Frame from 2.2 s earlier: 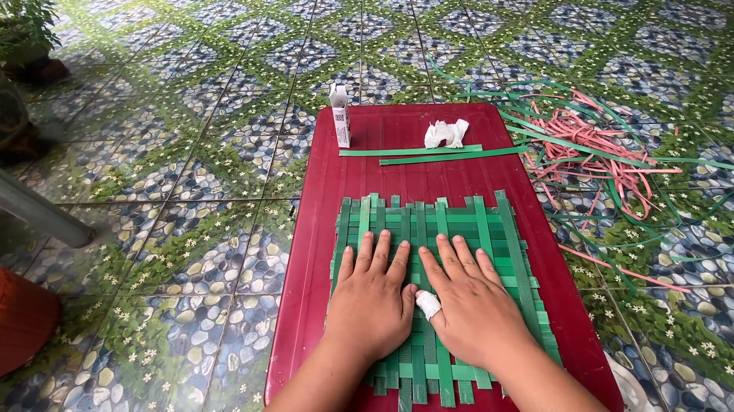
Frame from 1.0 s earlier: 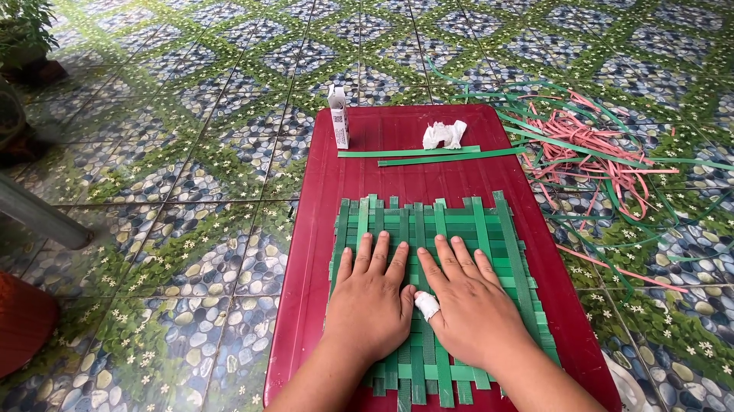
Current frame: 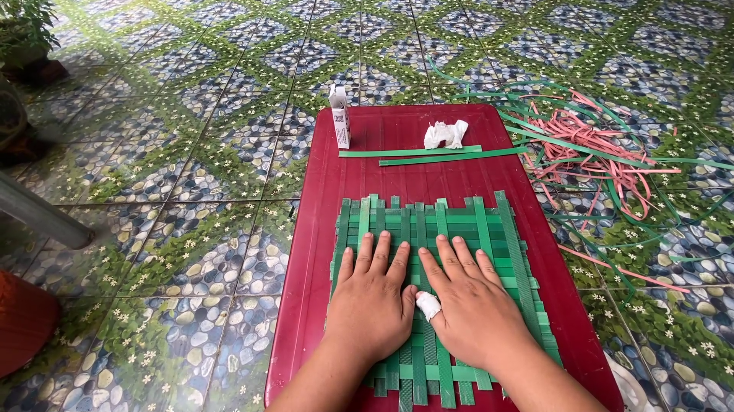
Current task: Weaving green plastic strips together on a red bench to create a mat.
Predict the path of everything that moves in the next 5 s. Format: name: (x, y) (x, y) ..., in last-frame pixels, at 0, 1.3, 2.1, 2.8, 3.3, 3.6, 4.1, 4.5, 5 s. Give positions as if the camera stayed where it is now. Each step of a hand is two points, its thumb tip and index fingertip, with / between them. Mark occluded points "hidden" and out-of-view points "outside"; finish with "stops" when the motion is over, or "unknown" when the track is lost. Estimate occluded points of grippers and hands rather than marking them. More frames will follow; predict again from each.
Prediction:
woven green plastic strip mat: (435, 295) (435, 295) (435, 295) (435, 295) (435, 290) (432, 285) (433, 279) (437, 284) (439, 293)
left hand: (414, 285)/(405, 243) (358, 247)/(355, 216) (352, 242)/(345, 214) (337, 229)/(334, 207) (341, 190)/(352, 182) (345, 192)/(361, 192) (347, 189)/(361, 193) (348, 194)/(359, 191) (352, 199)/(360, 192)
right hand: (428, 299)/(423, 249) (431, 299)/(421, 251) (431, 287)/(432, 235) (511, 245)/(503, 210) (401, 285)/(390, 246) (372, 285)/(357, 240) (369, 296)/(356, 252) (400, 306)/(391, 255) unknown

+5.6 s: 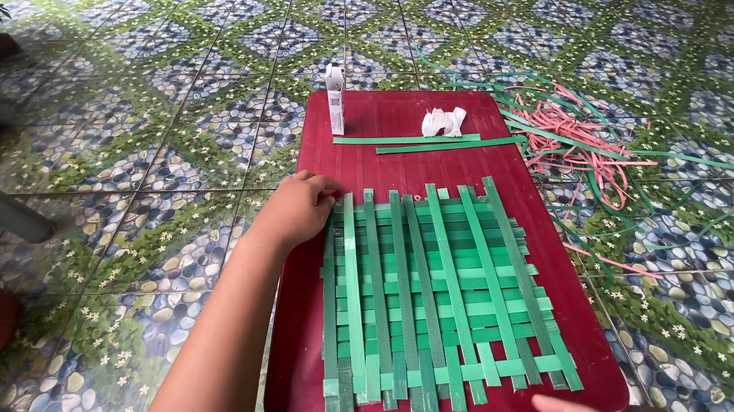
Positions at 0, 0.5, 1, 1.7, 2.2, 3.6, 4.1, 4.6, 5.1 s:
left hand: (333, 198)/(338, 189) (359, 228)/(355, 190) (338, 219)/(337, 190) (342, 211)/(343, 195) (341, 212)/(346, 202) (334, 211)/(341, 208) (330, 211)/(342, 210) (330, 210)/(347, 210) (335, 206)/(337, 210)
right hand: (674, 393)/(658, 358) (523, 386)/(550, 307) (520, 377)/(510, 300) (342, 258)/(358, 224) (346, 261)/(360, 219) (346, 269)/(354, 224) (339, 276)/(350, 233) (337, 281)/(348, 236) (336, 284)/(347, 251)

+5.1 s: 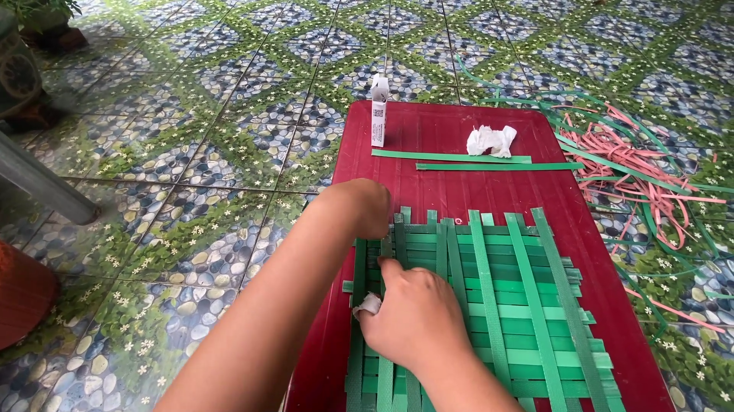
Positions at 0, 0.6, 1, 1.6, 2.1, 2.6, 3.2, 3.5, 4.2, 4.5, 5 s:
woven green plastic strip mat: (474, 316) (473, 314) (473, 314) (484, 337) (477, 334) (474, 329) (473, 331) (473, 322) (476, 328) (476, 328) (471, 319)
left hand: (372, 221)/(373, 225) (380, 213)/(381, 222) (391, 215)/(381, 224) (356, 218)/(356, 213) (353, 244)/(355, 226) (356, 246)/(356, 229) (360, 252)/(357, 236) (358, 233)/(366, 217) (378, 227)/(383, 225) (378, 234)/(378, 228) (384, 243)/(376, 229)
right hand: (368, 307)/(382, 272) (372, 304)/(384, 266) (371, 304)/(385, 262) (376, 303)/(388, 264) (370, 306)/(384, 266) (369, 305)/(382, 263) (369, 305)/(382, 262) (370, 302)/(384, 257) stops

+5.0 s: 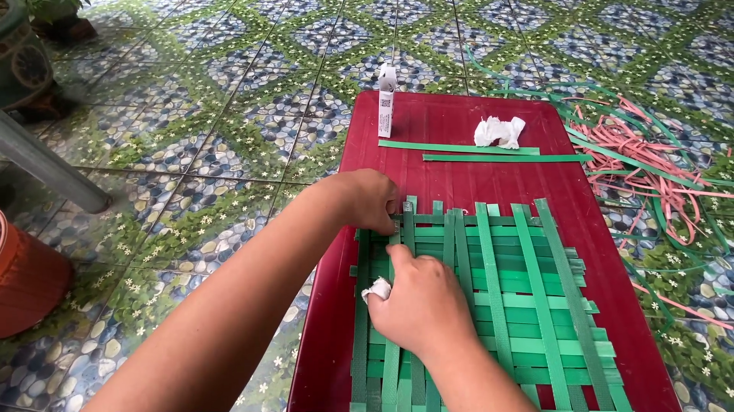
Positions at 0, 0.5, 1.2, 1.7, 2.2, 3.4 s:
left hand: (390, 232)/(383, 218) (390, 232)/(383, 219) (392, 246)/(394, 205) (392, 236)/(390, 205) (396, 231)/(395, 208) (410, 226)/(408, 195)
right hand: (377, 291)/(393, 248) (377, 291)/(392, 247) (392, 274)/(395, 252) (405, 265)/(397, 250) (435, 258)/(412, 236) (435, 255)/(415, 231)

